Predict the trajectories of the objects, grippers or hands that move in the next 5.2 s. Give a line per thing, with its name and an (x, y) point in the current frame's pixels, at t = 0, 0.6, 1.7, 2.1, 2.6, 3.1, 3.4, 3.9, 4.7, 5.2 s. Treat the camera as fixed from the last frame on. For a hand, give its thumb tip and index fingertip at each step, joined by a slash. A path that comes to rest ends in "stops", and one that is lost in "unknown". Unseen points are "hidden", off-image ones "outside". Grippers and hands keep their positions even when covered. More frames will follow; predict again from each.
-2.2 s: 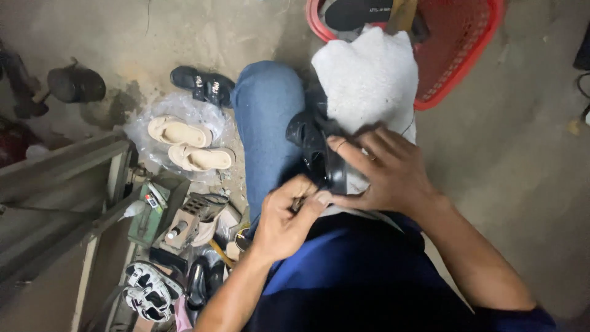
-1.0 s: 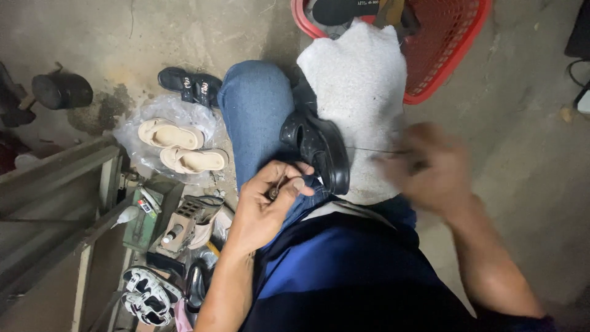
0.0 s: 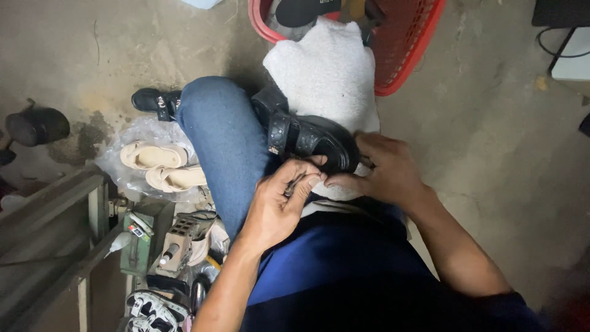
black two-strap sandal: (306, 138) (318, 138) (323, 129) (315, 142) (304, 139) (302, 131) (300, 139) (264, 168) (275, 160) (271, 157)
stitching awl: (293, 185) (252, 163) (335, 148) (313, 157) (300, 158) (300, 146) hidden hidden (243, 171) (238, 175)
thin black thread: hidden hidden hidden hidden hidden hidden hidden hidden (314, 152) (362, 140)
left hand: (317, 177)/(320, 176) (253, 173)/(255, 160) (324, 168)/(336, 148) (297, 187)/(308, 160) (280, 180)/(307, 153) (295, 156)/(310, 135) (300, 159)/(316, 143) (229, 174)/(240, 169) (251, 172)/(260, 163) (254, 173)/(243, 181)
right hand: (328, 179)/(356, 162) (353, 143)/(361, 149) (354, 138)/(359, 142) (320, 167)/(349, 158) (312, 176)/(333, 152) (307, 165)/(336, 155) (308, 165)/(334, 158) (400, 97)/(410, 98) (356, 156)/(351, 171) (258, 217)/(282, 164)

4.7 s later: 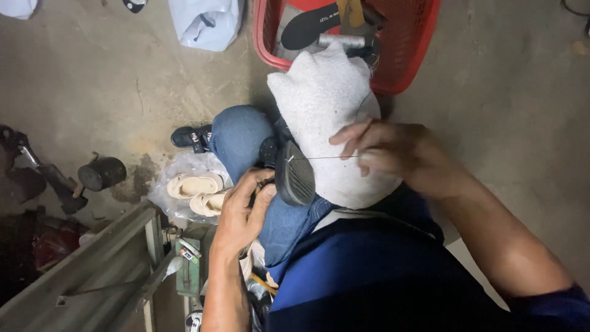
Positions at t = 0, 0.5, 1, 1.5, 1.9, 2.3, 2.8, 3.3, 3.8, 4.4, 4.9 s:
black two-strap sandal: (289, 171) (287, 169) (289, 164) (295, 157) (301, 152) (301, 161) (297, 171) (305, 170) (303, 172) (304, 175) (290, 172)
stitching awl: (263, 184) (261, 189) (265, 187) (278, 175) (293, 160) (288, 167) (281, 176) (275, 184) (252, 202) (245, 211) (256, 204)
thin black thread: (323, 158) (365, 139) (369, 139) (379, 126) (378, 127) (381, 121) (386, 112) (381, 123) (382, 119) (350, 208) (317, 167)
left hand: (270, 184)/(277, 175) (276, 186)/(267, 194) (280, 181)/(264, 202) (277, 188)/(278, 170) (296, 162)/(304, 157) (283, 170)/(285, 175) (274, 175)/(280, 184) (287, 186)/(285, 179) (276, 196)/(254, 207) (266, 204)/(252, 219) (276, 188)/(270, 176)
right hand: (359, 155)/(360, 170) (281, 225)/(295, 173) (296, 198)/(307, 179) (306, 193)/(322, 172) (314, 187)/(327, 161) (305, 194)/(312, 165) (316, 170)/(322, 168) (319, 164)/(314, 159) (318, 171)/(298, 144) (345, 199)/(337, 212) (310, 218)/(300, 159)

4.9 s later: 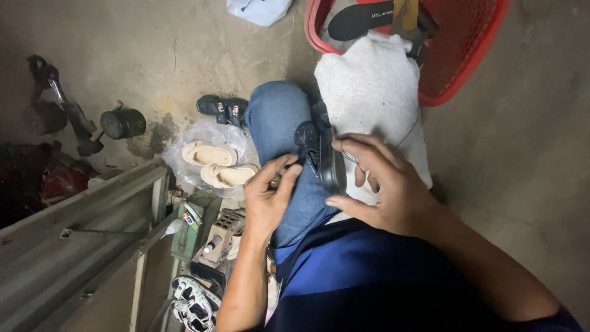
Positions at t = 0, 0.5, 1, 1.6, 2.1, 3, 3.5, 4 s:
black two-strap sandal: (322, 156) (337, 144) (344, 142) (354, 134) (359, 132) (320, 135) (362, 141) (367, 139)
stitching awl: (276, 182) (305, 174) (320, 178) (345, 167) (303, 167) (237, 167) (383, 154) (390, 152)
thin black thread: (348, 157) (368, 150) (384, 144) hidden hidden hidden hidden hidden
left hand: (299, 171)/(295, 158) (323, 173)/(323, 175) (343, 174)/(343, 173) (363, 156)/(361, 159) (325, 159)/(333, 157) (255, 171)/(238, 152) (365, 183)/(372, 161) (379, 173)/(385, 153)
right hand: (329, 206)/(334, 146) (355, 181)/(379, 166) (509, 110)/(497, 143) (376, 166)/(384, 148) (403, 149)/(398, 155) (371, 160)/(370, 153) (400, 147)/(402, 155) (403, 151)/(405, 156)

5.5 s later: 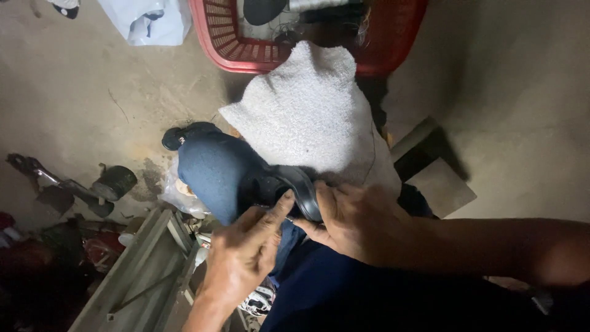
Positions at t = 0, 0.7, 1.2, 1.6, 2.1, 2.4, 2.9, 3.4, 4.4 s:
black two-strap sandal: (284, 191) (263, 223) (265, 241) (269, 241) (255, 257) (251, 258) (253, 257) (249, 253) (270, 230)
stitching awl: hidden hidden hidden hidden (248, 241) (232, 251) (240, 248) (246, 250) (262, 247)
thin black thread: hidden (343, 181) (341, 185) (340, 189) (339, 193) (240, 242) (287, 264) (291, 235) (299, 185)
left hand: (274, 224)/(286, 197) (232, 241)/(239, 229) (242, 237)/(249, 234) (260, 246)/(263, 225) (262, 246)/(253, 237) (241, 248)/(242, 259) (249, 238)/(254, 254) (261, 229)/(255, 227) (266, 233)/(275, 227)
right hand: (292, 227)/(321, 196) (365, 145)/(376, 149) (287, 241)/(275, 236) (289, 240)/(279, 231) (282, 242)/(263, 220) (285, 231)/(271, 223) (315, 277)/(303, 280) (318, 300)/(314, 299) (306, 237)/(282, 188)

